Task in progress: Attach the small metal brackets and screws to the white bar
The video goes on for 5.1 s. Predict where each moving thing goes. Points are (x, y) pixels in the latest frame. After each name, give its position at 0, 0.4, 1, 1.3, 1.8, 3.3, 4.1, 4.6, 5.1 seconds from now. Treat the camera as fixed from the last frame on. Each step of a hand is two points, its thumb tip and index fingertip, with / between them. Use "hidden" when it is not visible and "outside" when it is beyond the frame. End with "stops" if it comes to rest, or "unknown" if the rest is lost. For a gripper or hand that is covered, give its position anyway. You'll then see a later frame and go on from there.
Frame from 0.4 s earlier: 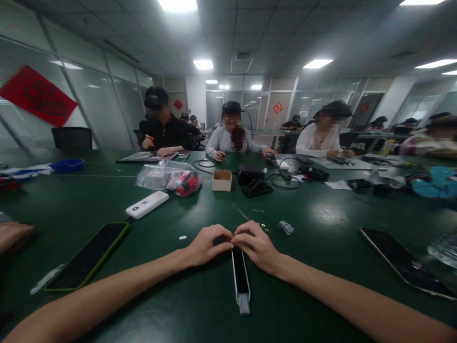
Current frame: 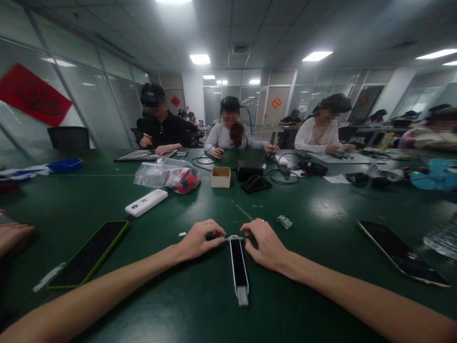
right hand: (248, 240)/(242, 233) (246, 240)/(245, 240) (245, 240)/(245, 241) (244, 240)/(246, 240) (268, 213)/(268, 214) (249, 241)/(246, 239) (245, 243)/(242, 235) (272, 234)/(272, 233) (272, 236)/(270, 236)

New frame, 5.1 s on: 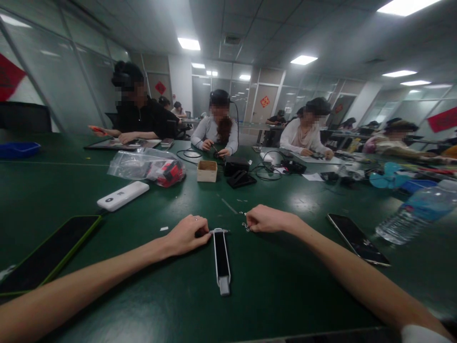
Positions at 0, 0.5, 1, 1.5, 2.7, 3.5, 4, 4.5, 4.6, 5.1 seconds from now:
left hand: (210, 235)/(206, 236) (213, 230)/(210, 229) (218, 235)/(218, 231) (217, 243)/(219, 238) (209, 231)/(210, 229) (210, 230)/(211, 229) stops
right hand: (254, 230)/(252, 229) (234, 225)/(235, 226) (224, 230)/(222, 232) (224, 236)/(222, 238) (233, 228)/(230, 229) (233, 229)/(232, 230) (233, 229)/(231, 230) (230, 231)/(230, 231) (230, 231)/(231, 232) (230, 230)/(230, 227)

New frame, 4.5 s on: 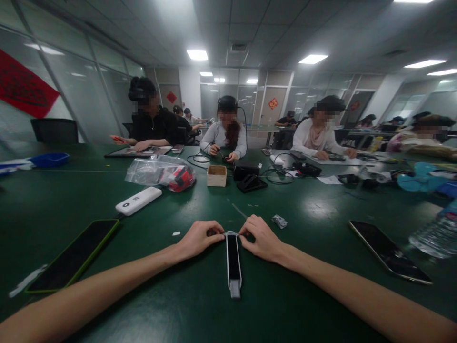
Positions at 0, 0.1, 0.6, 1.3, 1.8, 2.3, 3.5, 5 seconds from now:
right hand: (241, 237)/(242, 238) (241, 237)/(242, 238) (242, 236)/(241, 233) (256, 220)/(253, 219) (255, 219)/(254, 221) (255, 222)/(256, 223) (244, 234)/(240, 234) (242, 237)/(237, 230)

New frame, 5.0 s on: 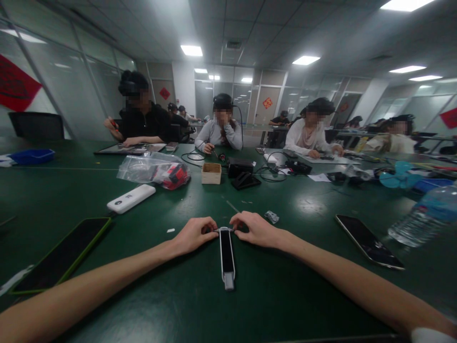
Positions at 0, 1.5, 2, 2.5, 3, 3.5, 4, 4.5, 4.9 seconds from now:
small metal bracket: (271, 215) (271, 215) (271, 215) (271, 215) (270, 214) (268, 208) (240, 227) (239, 229) (237, 237)
right hand: (236, 233)/(231, 226) (253, 213)/(249, 212) (261, 220)/(255, 220) (278, 212)/(270, 208) (275, 219)/(266, 214) (273, 213)/(265, 208) (240, 232)/(237, 224) (237, 233)/(233, 229) (234, 232)/(231, 230)

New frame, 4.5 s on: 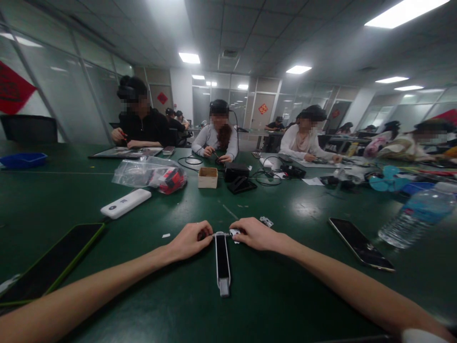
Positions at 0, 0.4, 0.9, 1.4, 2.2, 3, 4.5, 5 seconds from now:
small metal bracket: (235, 233) (233, 242) (233, 242) (233, 243) (235, 242) (235, 242) hidden hidden
small metal bracket: (266, 221) (266, 221) (266, 221) (266, 221) (264, 223) (232, 231) (204, 239) (203, 237)
left hand: (213, 238)/(212, 238) (214, 238)/(212, 238) (213, 238)/(212, 239) (212, 240)/(212, 240) (213, 241)/(213, 239) (213, 230)/(214, 227) (205, 241)/(207, 238) (203, 236)/(203, 236)
right hand: (233, 238)/(229, 233) (230, 237)/(227, 235) (230, 239)/(226, 239) (230, 238)/(226, 237) (272, 223)/(271, 223) (238, 228)/(238, 228) (232, 237)/(231, 240) (231, 236)/(231, 239)

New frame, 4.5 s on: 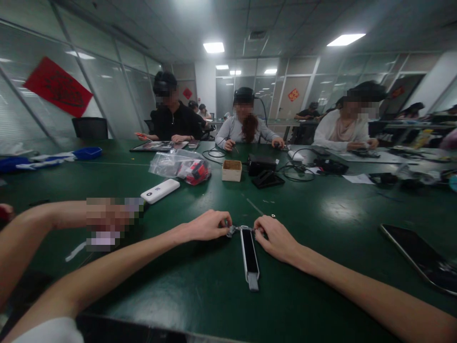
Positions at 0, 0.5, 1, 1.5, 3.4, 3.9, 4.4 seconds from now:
right hand: (257, 230)/(256, 233) (256, 230)/(256, 232) (257, 230)/(257, 233) (258, 230)/(256, 234) (257, 231)/(256, 234) (259, 224)/(258, 226) (288, 213)/(283, 213)

